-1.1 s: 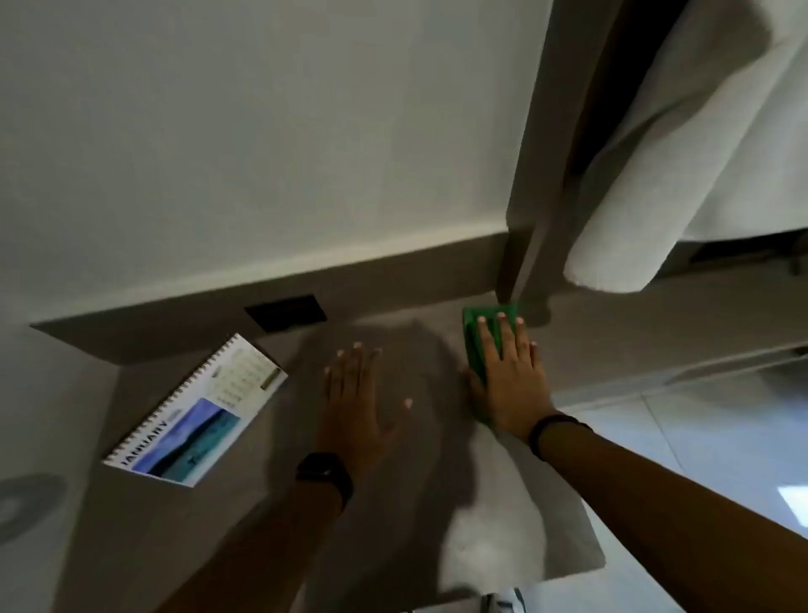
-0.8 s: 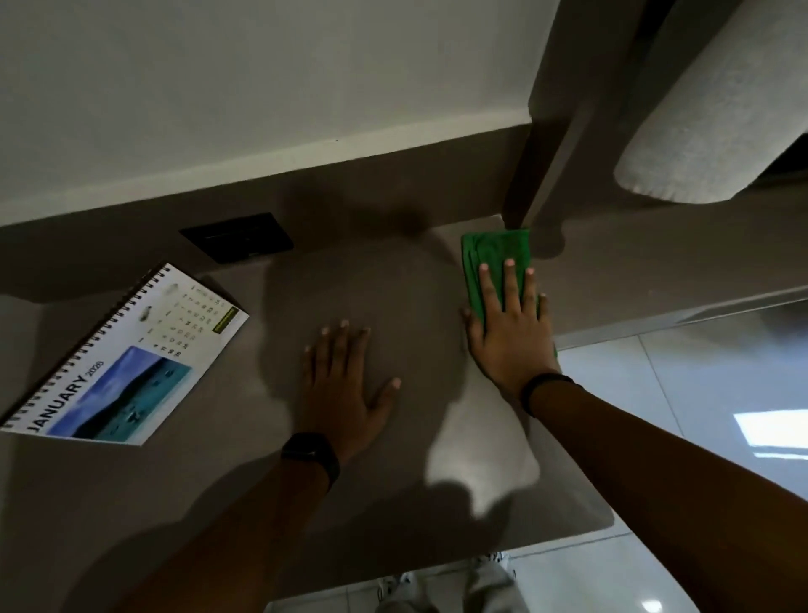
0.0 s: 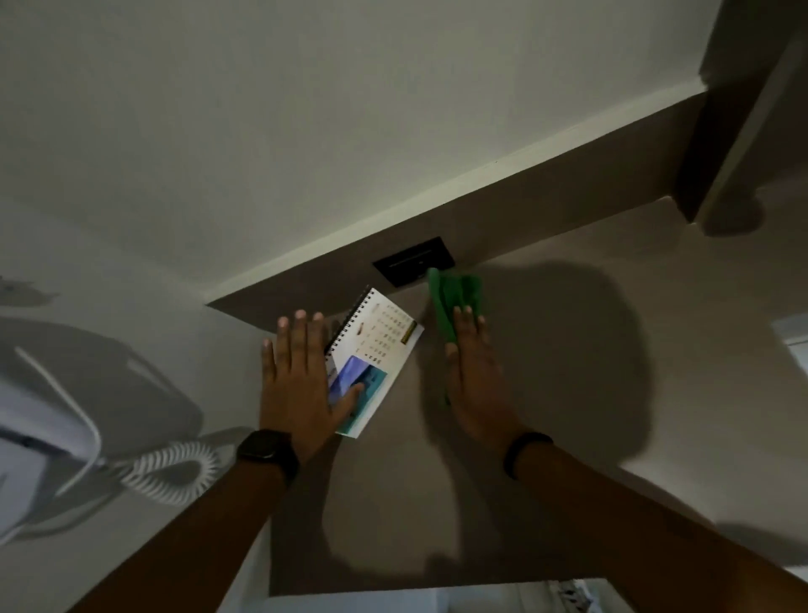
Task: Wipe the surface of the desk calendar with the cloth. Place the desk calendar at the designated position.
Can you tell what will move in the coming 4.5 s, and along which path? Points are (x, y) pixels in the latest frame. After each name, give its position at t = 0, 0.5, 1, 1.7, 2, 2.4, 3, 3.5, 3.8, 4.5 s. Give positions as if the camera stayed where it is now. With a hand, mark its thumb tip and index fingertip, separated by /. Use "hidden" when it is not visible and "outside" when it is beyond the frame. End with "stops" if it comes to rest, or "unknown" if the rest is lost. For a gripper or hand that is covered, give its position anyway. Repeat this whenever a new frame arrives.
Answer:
green cloth: (456, 316) (382, 328) (396, 316) (403, 325) (393, 326) (398, 330) (402, 336) (697, 223) (684, 256) (662, 285)
left hand: (363, 381)/(315, 319) (354, 397)/(325, 328) (356, 396)/(322, 326) (360, 394)/(322, 329) (357, 399)/(324, 331) (363, 396)/(327, 331) (362, 398)/(324, 329) (577, 327)/(529, 274) (595, 335)/(554, 292) (354, 417)/(324, 427)
right hand: (453, 345)/(461, 310) (356, 362)/(374, 325) (372, 332)/(402, 305) (370, 347)/(395, 317) (355, 357)/(380, 321) (364, 357)/(390, 324) (375, 373)/(399, 325) (677, 299)/(664, 229) (634, 307)/(639, 265) (450, 336)/(435, 302)

